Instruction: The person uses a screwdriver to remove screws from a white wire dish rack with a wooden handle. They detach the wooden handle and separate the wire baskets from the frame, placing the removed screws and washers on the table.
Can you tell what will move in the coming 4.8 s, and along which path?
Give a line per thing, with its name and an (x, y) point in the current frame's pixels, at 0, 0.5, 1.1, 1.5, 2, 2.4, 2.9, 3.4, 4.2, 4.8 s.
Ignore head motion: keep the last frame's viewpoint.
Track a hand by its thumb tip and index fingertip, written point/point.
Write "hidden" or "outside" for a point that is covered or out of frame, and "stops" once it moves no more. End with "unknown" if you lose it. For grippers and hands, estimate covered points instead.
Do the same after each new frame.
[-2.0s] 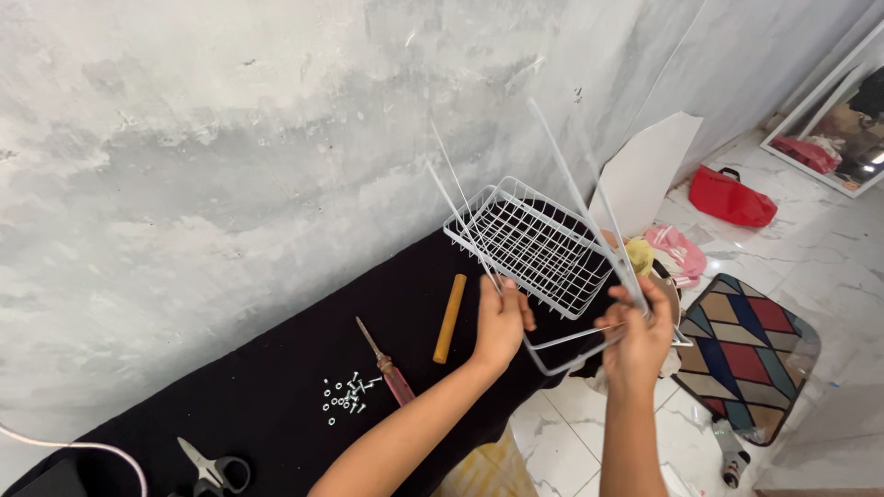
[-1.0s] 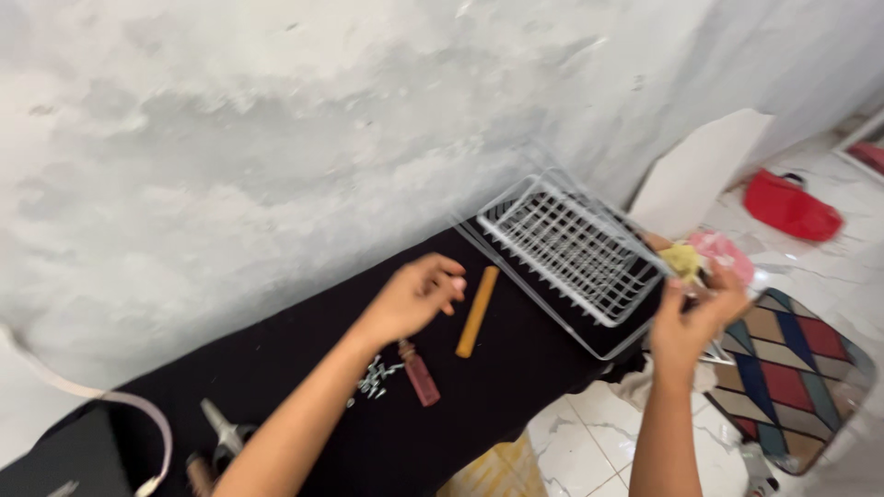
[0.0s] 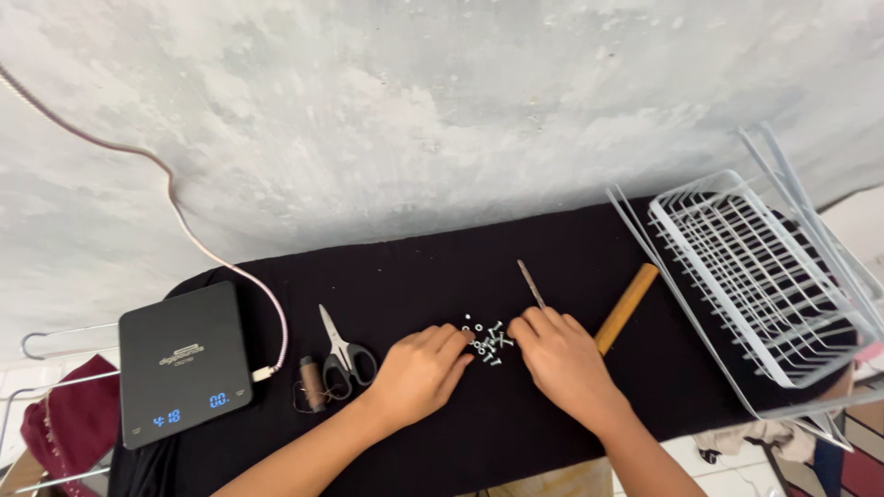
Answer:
bunch of short silver screws: (493, 342) (493, 342) (493, 342) (493, 342) (493, 342) (497, 352) (494, 349) (512, 303) stops
pair of long silver screws: (511, 349) (503, 347) (486, 303) stops
left hand: (471, 360)/(470, 340) (471, 366)/(472, 341) (469, 368)/(467, 338) (458, 341)/(462, 319) (458, 342)/(464, 313) (461, 343)/(464, 313) stops
right hand: (520, 341)/(516, 334) (509, 348)/(509, 340) (488, 300)/(489, 295) (493, 301)/(495, 294) (503, 333)/(509, 327) (504, 357)/(492, 344) (490, 358)/(489, 349) (508, 313)/(511, 307) (516, 365)/(521, 358) (499, 376)/(494, 350)

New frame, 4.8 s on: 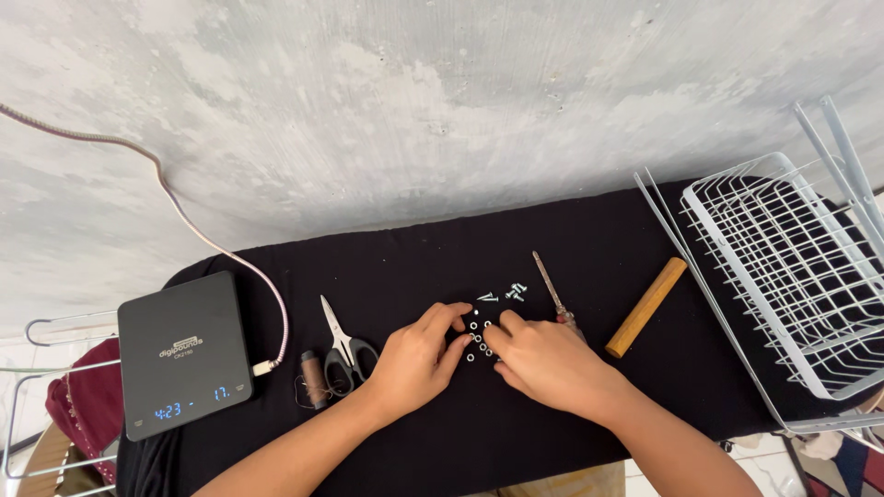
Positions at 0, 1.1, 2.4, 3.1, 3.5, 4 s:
red-handled screwdriver: (565, 318) (565, 318) (565, 318) (565, 318) (575, 325) (599, 335)
left hand: (467, 341)/(467, 311) (464, 341)/(464, 322) (488, 348)/(485, 329) (487, 352)/(484, 332) (460, 326)/(459, 306) (445, 317)/(448, 284)
right hand: (502, 371)/(497, 344) (489, 331)/(483, 321) (511, 314)/(516, 294) (524, 307)/(529, 289) (572, 347)/(582, 333) (595, 356)/(609, 332)

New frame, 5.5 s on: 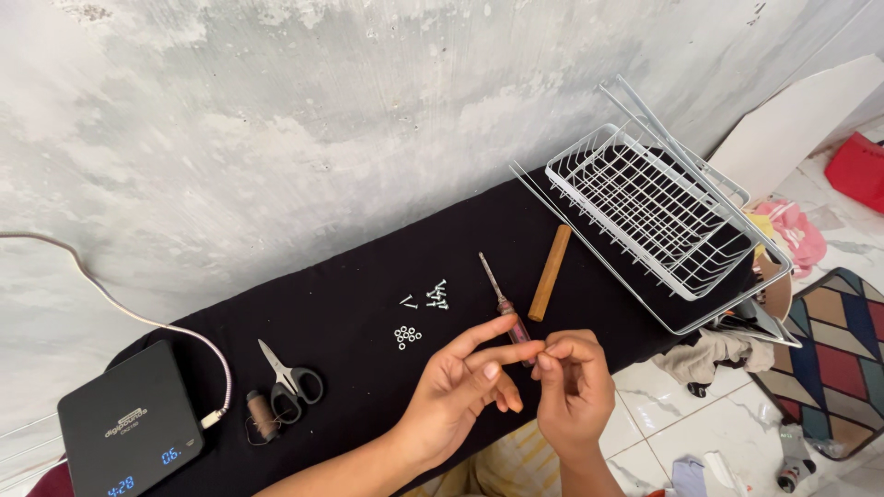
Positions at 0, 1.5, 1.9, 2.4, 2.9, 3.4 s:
red-handled screwdriver: (507, 309) (517, 321) (661, 347) (633, 336) (617, 325) (617, 325)
wooden handle: (550, 273) (550, 273) (555, 276) (530, 244) (516, 246) (516, 249)
left hand: (494, 359)/(513, 319) (477, 326)/(472, 296) (539, 328)/(532, 297) (516, 264)/(525, 234) (508, 266)/(509, 239) (506, 271)/(504, 251)
right hand: (544, 351)/(549, 351) (524, 347)/(532, 325) (707, 376)/(696, 360) (643, 365)/(655, 341) (777, 318)/(831, 303) (785, 236)/(787, 233)

